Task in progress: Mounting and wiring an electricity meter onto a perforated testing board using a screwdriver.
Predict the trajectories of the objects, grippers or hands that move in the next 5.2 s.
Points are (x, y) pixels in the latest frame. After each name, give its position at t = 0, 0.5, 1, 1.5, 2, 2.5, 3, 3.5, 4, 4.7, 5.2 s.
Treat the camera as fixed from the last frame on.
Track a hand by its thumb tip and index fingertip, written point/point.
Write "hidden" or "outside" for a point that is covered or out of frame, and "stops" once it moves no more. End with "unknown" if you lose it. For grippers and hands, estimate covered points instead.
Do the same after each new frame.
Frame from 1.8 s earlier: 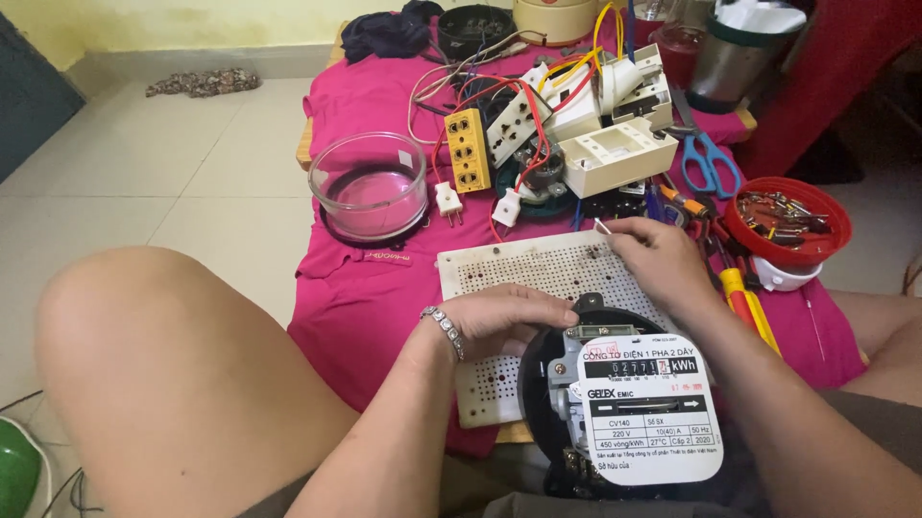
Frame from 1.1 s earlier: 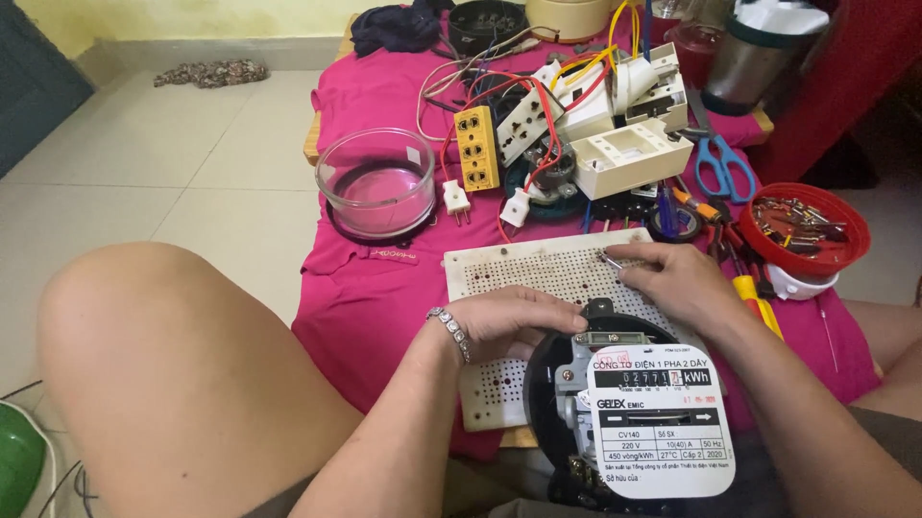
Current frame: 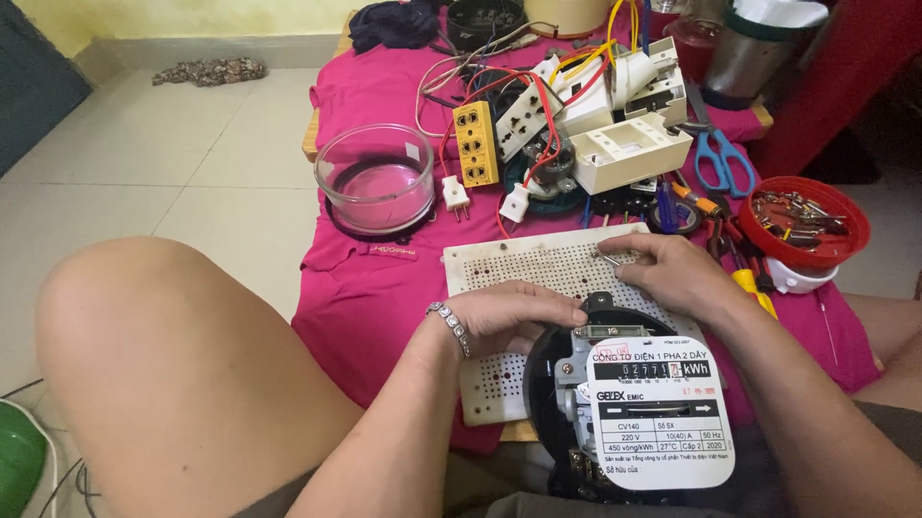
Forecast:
long screwdriver with red handle: (611, 260) (608, 259) (610, 255) (604, 256) (608, 253) (597, 264) (590, 267) (593, 264) (614, 258) (624, 271) (647, 267)
right hand: (621, 279)/(603, 252) (617, 277)/(603, 256) (621, 274)/(609, 253) (607, 273)/(591, 251) (618, 267)/(606, 244) (607, 278)/(592, 254) (601, 281)/(581, 258) (605, 279)/(581, 257) (623, 268)/(608, 243) (638, 288)/(620, 260) (661, 284)/(636, 259)

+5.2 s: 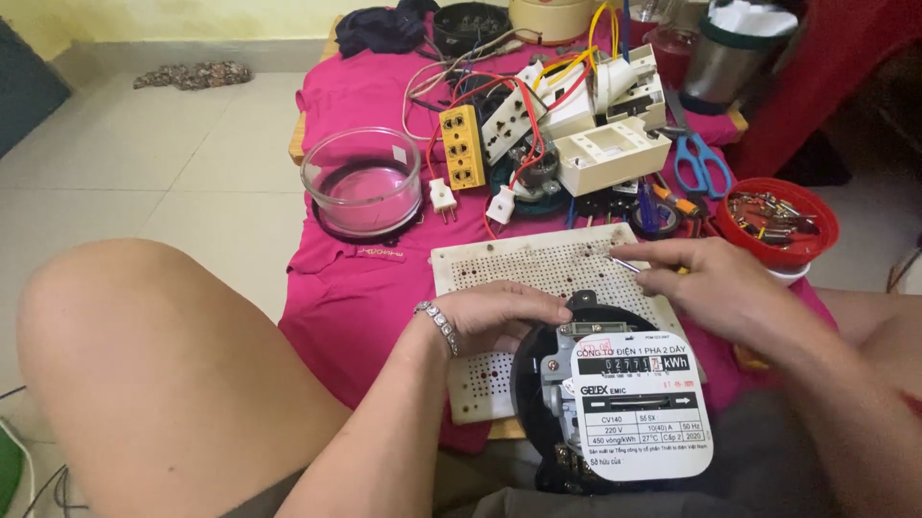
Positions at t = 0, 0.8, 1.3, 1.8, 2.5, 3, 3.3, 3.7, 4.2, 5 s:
long screwdriver with red handle: (628, 266) (623, 269) (620, 270) (623, 280) (623, 265) (676, 313) (637, 273) (627, 283) (628, 284) (674, 345)
right hand: (641, 282)/(618, 258) (656, 322)/(618, 313) (631, 284)/(609, 265) (636, 295)/(617, 268) (631, 272)/(618, 255) (619, 261)/(612, 247) (643, 289)/(636, 265) (639, 295)/(625, 273) (638, 292)/(625, 271) (638, 287)/(630, 266)

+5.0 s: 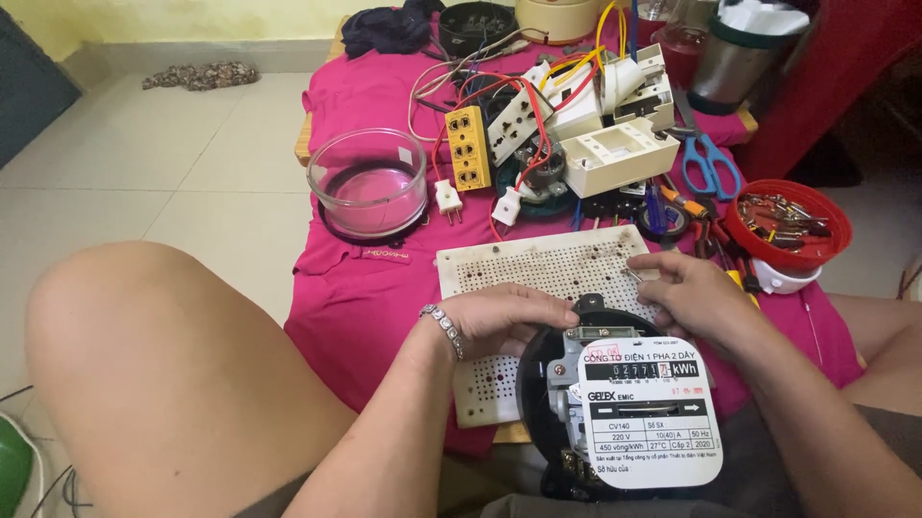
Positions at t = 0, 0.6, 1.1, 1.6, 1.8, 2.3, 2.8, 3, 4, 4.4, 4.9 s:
long screwdriver with red handle: (683, 349) (721, 399) (694, 360) (712, 357) (722, 359) (729, 353) (738, 343) (754, 334) (748, 356) stops
right hand: (645, 291)/(637, 269) (667, 334)/(678, 322) (707, 376)/(690, 389) (705, 376)/(697, 351) (733, 379)/(713, 351) (726, 327)/(690, 322) (738, 334)/(709, 313) (764, 333)/(740, 310) (767, 366)/(741, 343) stops

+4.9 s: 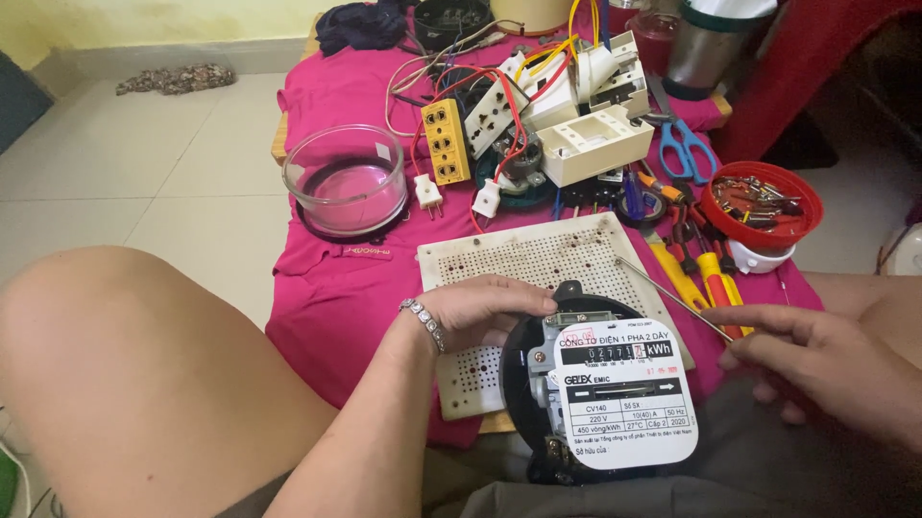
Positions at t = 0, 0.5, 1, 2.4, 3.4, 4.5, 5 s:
long screwdriver with red handle: (725, 335) (705, 342) (702, 340) (692, 165) (680, 179) (733, 161) (772, 237)
right hand: (742, 343)/(716, 320) (717, 343)/(685, 323) (715, 345)/(685, 322) (659, 199)/(661, 194) (621, 234)/(620, 232) (650, 214)/(652, 211) (659, 288)/(661, 275)

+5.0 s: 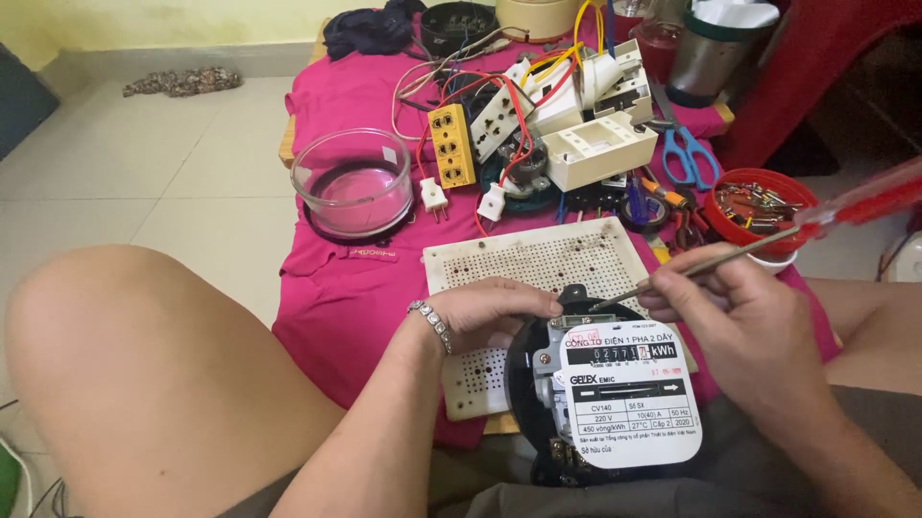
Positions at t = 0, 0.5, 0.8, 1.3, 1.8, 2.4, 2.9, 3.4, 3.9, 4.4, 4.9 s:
black electricity meter with white faceplate: (608, 387) (609, 388) (610, 387) (609, 386) (610, 387) (612, 388) (610, 387) (610, 386) (621, 388) (612, 360) (590, 268)
long screwdriver with red handle: (778, 237) (748, 260) (733, 269) (725, 268) (725, 258) (695, 247) (709, 250) (683, 265) (678, 245) (700, 208) (795, 199)
left hand: (549, 307)/(557, 318) (549, 308)/(560, 318) (550, 310)/(560, 318) (549, 308)/(558, 317) (550, 309)/(556, 318) (551, 309)/(560, 319) (550, 308)/(558, 318) (551, 308)/(558, 316) (567, 305)/(569, 325) (556, 276)/(573, 275) (537, 185)/(538, 165)
right hand: (665, 288)/(667, 276) (640, 305)/(638, 291) (638, 309)/(631, 301) (634, 311)/(627, 306) (638, 309)/(624, 297) (616, 305)/(618, 299) (630, 309)/(611, 299) (610, 310)/(611, 307) (616, 307)/(613, 291) (617, 272)/(608, 259) (632, 202)/(620, 174)

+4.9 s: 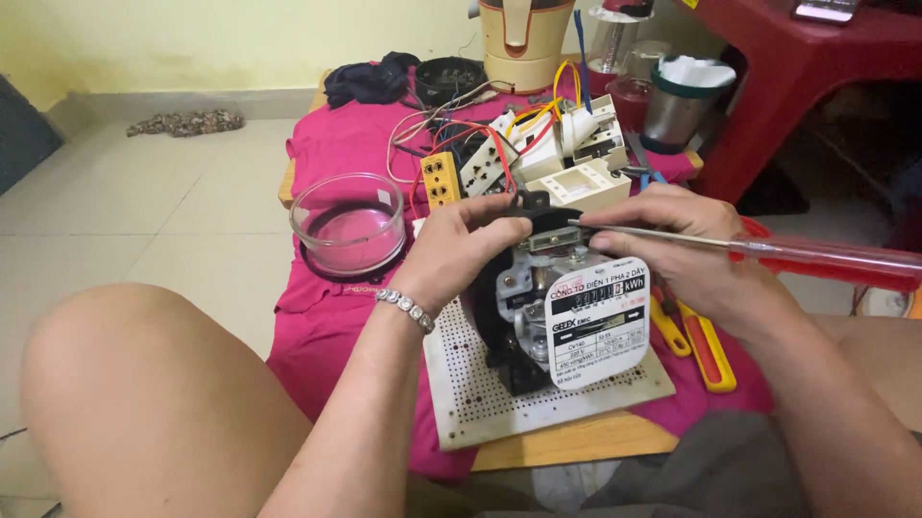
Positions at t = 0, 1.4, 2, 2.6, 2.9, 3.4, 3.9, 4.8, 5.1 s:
black electricity meter with white faceplate: (568, 305) (551, 298) (555, 304) (546, 298) (537, 289) (515, 272) (481, 282) (481, 375) (489, 384)
long screwdriver with red handle: (738, 248) (695, 285) (704, 295) (708, 321) (701, 324) (676, 320) (646, 339) (659, 367) (692, 390)
left hand: (518, 231)/(520, 212) (512, 229)/(510, 198) (518, 234)/(513, 202) (512, 229)/(501, 202) (498, 215)/(493, 200) (470, 200)/(479, 212) (445, 211)/(436, 229) (499, 289)/(498, 314) (507, 297)/(499, 321)
right hand: (603, 247)/(591, 222) (601, 258)/(584, 244) (622, 258)/(587, 254) (644, 276)/(601, 258) (658, 281)/(616, 259) (651, 276)/(618, 256) (632, 334)/(618, 298) (679, 379)/(640, 350) (712, 423)/(649, 365)

